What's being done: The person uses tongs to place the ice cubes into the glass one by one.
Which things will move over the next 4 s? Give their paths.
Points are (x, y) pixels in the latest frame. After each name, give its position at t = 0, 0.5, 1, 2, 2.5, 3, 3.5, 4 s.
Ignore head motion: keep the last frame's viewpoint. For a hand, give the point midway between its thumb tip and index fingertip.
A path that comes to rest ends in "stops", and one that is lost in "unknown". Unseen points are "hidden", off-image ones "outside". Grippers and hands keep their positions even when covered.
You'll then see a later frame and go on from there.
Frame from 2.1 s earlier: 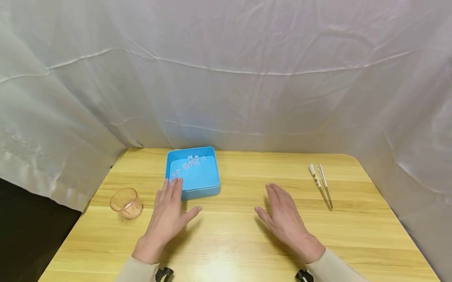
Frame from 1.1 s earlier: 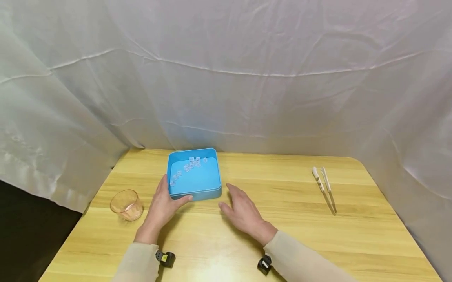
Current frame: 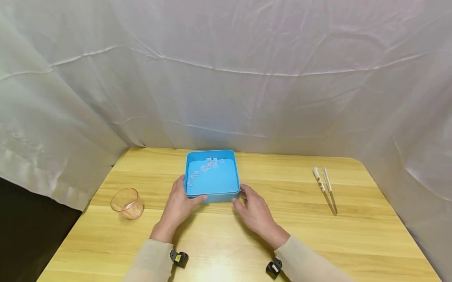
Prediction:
blue square tin: (212, 176) (227, 178) (243, 180) (255, 180) stops
small clear ice cube: (190, 183) (204, 185) (219, 185) (230, 185) stops
small clear ice cube: (193, 178) (207, 179) (221, 180) (234, 179) stops
left hand: (197, 184) (210, 186) (224, 188) (235, 187) (235, 189) (232, 192) (218, 193) (178, 188)
right hand: (237, 191) (253, 193) (269, 195) (282, 196) (282, 196) (283, 197) (289, 198) (293, 200)

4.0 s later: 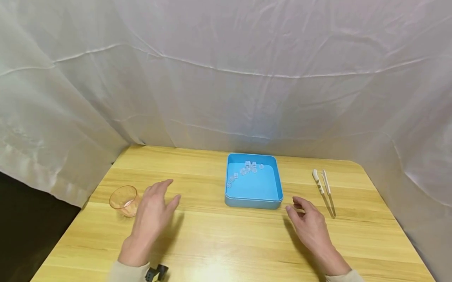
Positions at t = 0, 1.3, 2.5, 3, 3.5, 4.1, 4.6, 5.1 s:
amber-tinted glass: (125, 201) (127, 201) (140, 200) (151, 201) (162, 201) (187, 202) (203, 205) (219, 209)
left hand: (177, 187) (127, 195) (141, 196) (152, 195) (164, 196) (189, 201) (205, 205) (220, 209)
right hand: (292, 201) (313, 199) (331, 201) (332, 201) (331, 199) stops

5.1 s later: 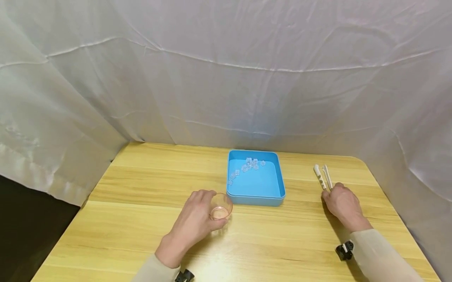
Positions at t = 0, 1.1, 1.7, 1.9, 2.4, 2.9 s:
amber-tinted glass: (220, 208) (236, 209) (241, 211) stops
left hand: (222, 208) (238, 210) (244, 213) stops

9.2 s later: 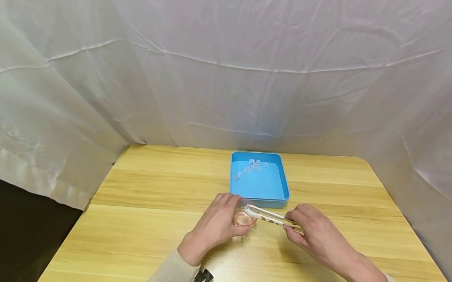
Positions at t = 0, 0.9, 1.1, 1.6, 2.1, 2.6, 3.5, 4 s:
white-tipped metal tongs: (273, 219) (274, 219) (273, 219) (273, 218) (274, 215) (275, 203) (264, 183) (256, 184)
small clear ice cube: (246, 209) (242, 221) stops
right hand: (286, 225) (286, 226) (286, 225) (286, 225) (287, 222) (287, 211) (273, 189) (264, 190)

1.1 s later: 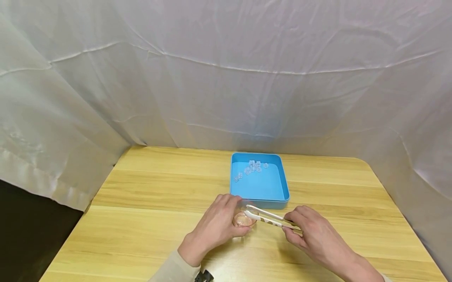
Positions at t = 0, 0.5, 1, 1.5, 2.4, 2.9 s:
white-tipped metal tongs: (273, 219) (273, 219) (274, 215) (275, 204) (264, 184) (256, 185)
right hand: (286, 226) (286, 226) (287, 222) (287, 211) (273, 190) (264, 191)

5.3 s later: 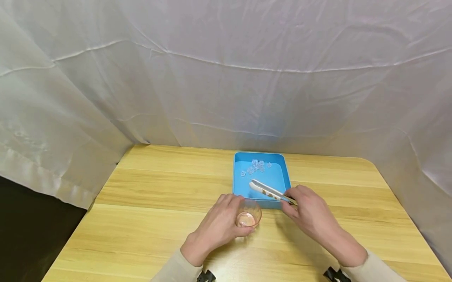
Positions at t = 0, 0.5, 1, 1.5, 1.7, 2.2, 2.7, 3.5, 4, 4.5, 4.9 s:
white-tipped metal tongs: (274, 194) (277, 213) (274, 221) (274, 221) (274, 221) (274, 221) (275, 221) (276, 218) (277, 201) (273, 187) (269, 187)
small clear ice cube: (252, 183) (250, 202) (248, 209) (247, 209) (247, 209) (248, 210) (248, 219) stops
right hand: (285, 201) (289, 222) (286, 228) (286, 227) (286, 228) (285, 227) (285, 227) (287, 224) (288, 209) (284, 196) (279, 194)

